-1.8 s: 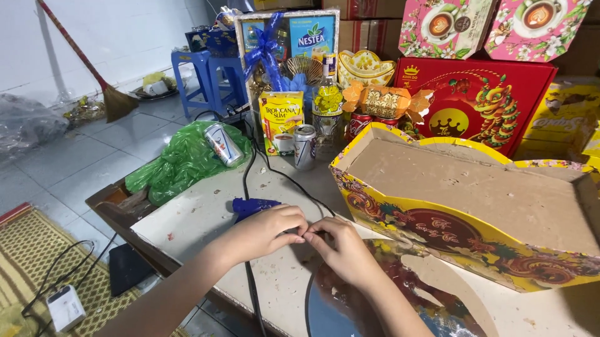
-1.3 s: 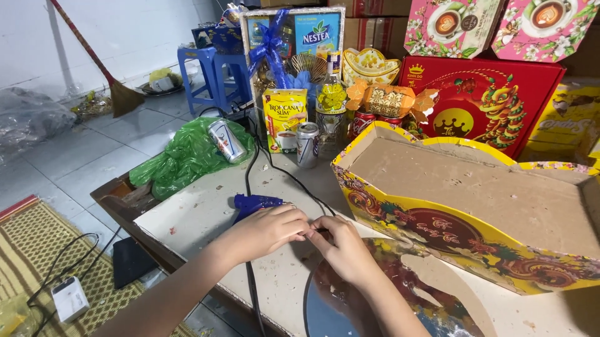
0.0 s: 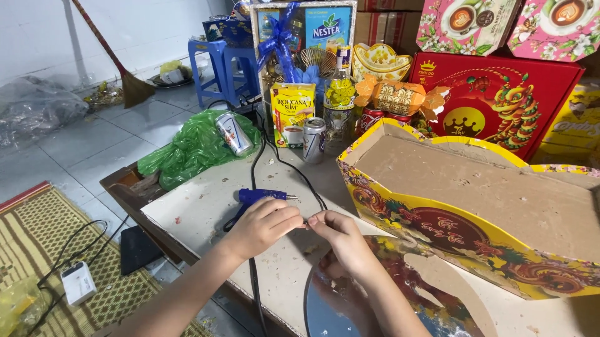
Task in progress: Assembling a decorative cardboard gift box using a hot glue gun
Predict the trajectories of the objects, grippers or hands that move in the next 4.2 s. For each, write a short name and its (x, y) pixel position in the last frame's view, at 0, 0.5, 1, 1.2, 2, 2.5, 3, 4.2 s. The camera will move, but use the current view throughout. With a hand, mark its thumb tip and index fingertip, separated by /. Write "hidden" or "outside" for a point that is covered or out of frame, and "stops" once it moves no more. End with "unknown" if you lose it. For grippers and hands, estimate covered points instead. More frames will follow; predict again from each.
black power cord: (322, 205) (306, 219) (305, 221) (304, 218) (311, 211) (311, 213) (310, 224) (310, 225)
left hand: (299, 221)/(300, 221) (296, 215)/(301, 217) (296, 219)/(298, 220) (298, 219)/(296, 218) (269, 193)/(263, 195) (287, 243)/(287, 245) (294, 243)/(297, 237) (303, 229)/(298, 228)
right hand: (311, 218)/(309, 230) (314, 216)/(311, 228) (312, 218)/(309, 228) (312, 218)/(308, 227) (324, 213)/(318, 219) (321, 215)/(319, 223) (313, 227)/(312, 224) (312, 228)/(311, 225)

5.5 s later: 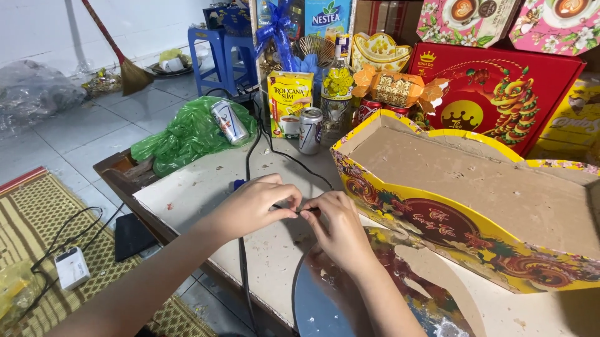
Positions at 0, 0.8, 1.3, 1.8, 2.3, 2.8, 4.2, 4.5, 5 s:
black power cord: (301, 211) (299, 212) (300, 212) (301, 213) (313, 208) (314, 207) (299, 202) (298, 204) (299, 208)
left hand: (292, 216)/(289, 209) (291, 213)/(282, 214) (289, 209)/(290, 209) (290, 216)/(292, 212) (298, 209)/(303, 208) (296, 208)/(306, 205) (284, 208)/(287, 202) (284, 211)/(289, 205) (288, 215)/(292, 211)
right hand: (304, 214)/(306, 213) (299, 220)/(300, 212) (301, 220)/(303, 211) (307, 215)/(306, 212) (306, 214)/(307, 213) (309, 213)/(308, 210) (309, 208)/(306, 200) stops

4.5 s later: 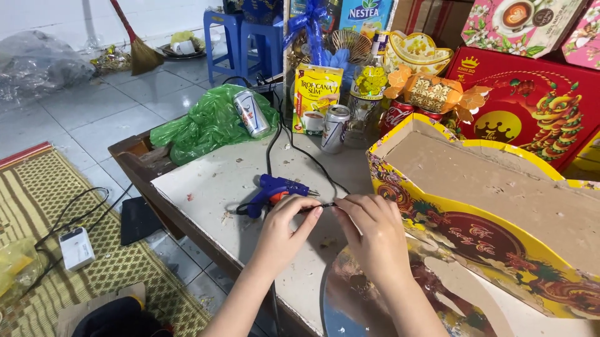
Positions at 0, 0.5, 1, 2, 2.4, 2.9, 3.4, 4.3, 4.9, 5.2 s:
black power cord: (327, 205) (328, 209) (334, 197) (331, 224) (336, 228) (334, 241) stops
left hand: (318, 212)/(321, 205) (322, 216)/(324, 213) (292, 199)/(297, 192) (313, 214)/(314, 215) (320, 217)/(319, 219) (275, 153)/(279, 152) (304, 148)/(306, 144) (321, 132)/(306, 140) (375, 177)/(370, 185) (370, 183)/(370, 181)
right hand: (336, 213)/(338, 204) (338, 211)/(338, 204) (366, 200)/(361, 197) (363, 207)/(360, 203) (362, 220)/(352, 204) (355, 212)/(353, 200) (339, 225)/(350, 234) (349, 224)/(348, 221) (377, 191)/(373, 185) (378, 193)/(375, 189)

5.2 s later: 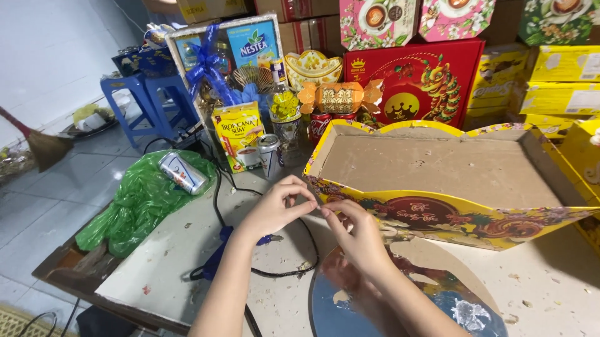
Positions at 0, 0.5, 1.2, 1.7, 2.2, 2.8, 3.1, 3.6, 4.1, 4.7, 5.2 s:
small clear glue scrap: (320, 208) (320, 210) (315, 205) (289, 184) (315, 216) (322, 217) (319, 219) (314, 216) (315, 211) hidden hidden
left hand: (314, 205)/(314, 203) (315, 209)/(319, 205) (311, 204)/(317, 199) (285, 182)/(289, 178) (306, 213)/(309, 216) (320, 218)/(323, 219) (318, 217)/(320, 214) (315, 213)/(318, 210) (312, 204)/(318, 209) (295, 190)/(297, 196) (292, 194)/(296, 196)
right hand: (325, 212)/(321, 208) (324, 216)/(326, 205) (329, 214)/(327, 212) (328, 225)/(320, 215) (326, 212)/(322, 201) (325, 210)/(321, 199) (330, 206)/(324, 194) (344, 196)/(338, 186) (319, 219)/(316, 209) (326, 212)/(324, 202) (327, 215)/(321, 208)

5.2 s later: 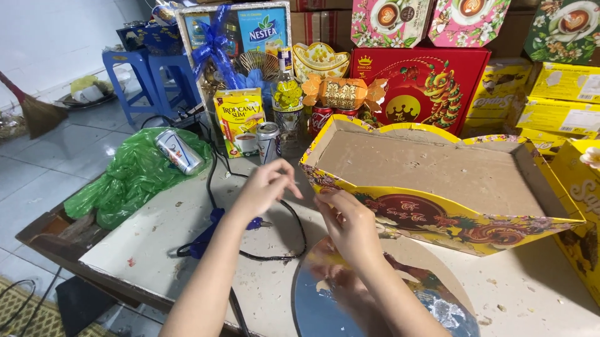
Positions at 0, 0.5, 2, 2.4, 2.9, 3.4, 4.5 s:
blue hot glue gun: (220, 221) (220, 221) (220, 221) (220, 221) (220, 221) (237, 223) (250, 227)
small clear glue scrap: hidden (296, 180) (319, 198) (316, 194) (313, 199) (311, 209) (302, 205)
left hand: (290, 182)/(294, 184) (291, 174)/(296, 180) (318, 198)/(320, 191) (314, 194)/(317, 189) (261, 204)/(259, 190) (239, 242)/(215, 250) (253, 234)/(237, 223)
right hand: (322, 206)/(317, 199) (322, 208)/(316, 200) (323, 201)/(321, 196) (318, 200)/(317, 195) (316, 206)/(316, 207) (311, 213)/(314, 212) (311, 208)/(310, 207)

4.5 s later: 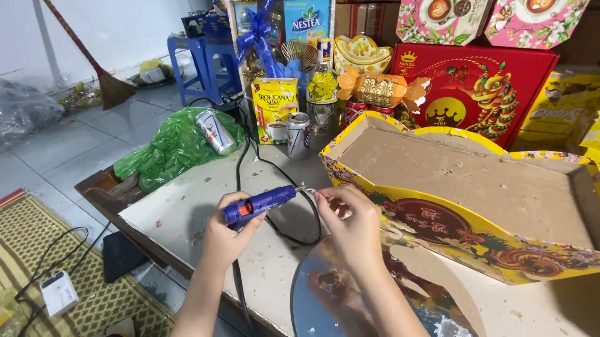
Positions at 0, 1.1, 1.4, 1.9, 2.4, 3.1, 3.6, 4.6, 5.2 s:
blue hot glue gun: (257, 205) (261, 208) (260, 202) (249, 194) (252, 201) (243, 196) stops
small clear glue scrap: (310, 192) (307, 195) (306, 193) (302, 188) (301, 193) (304, 179) hidden hidden hidden
right hand: (318, 196)/(318, 195) (312, 205)/(308, 203) (307, 206)/(305, 205) (310, 198)/(309, 200) (305, 203)/(305, 203) (317, 187)/(311, 183) (369, 167)/(369, 172) (377, 174)/(376, 180) (369, 174)/(372, 179)

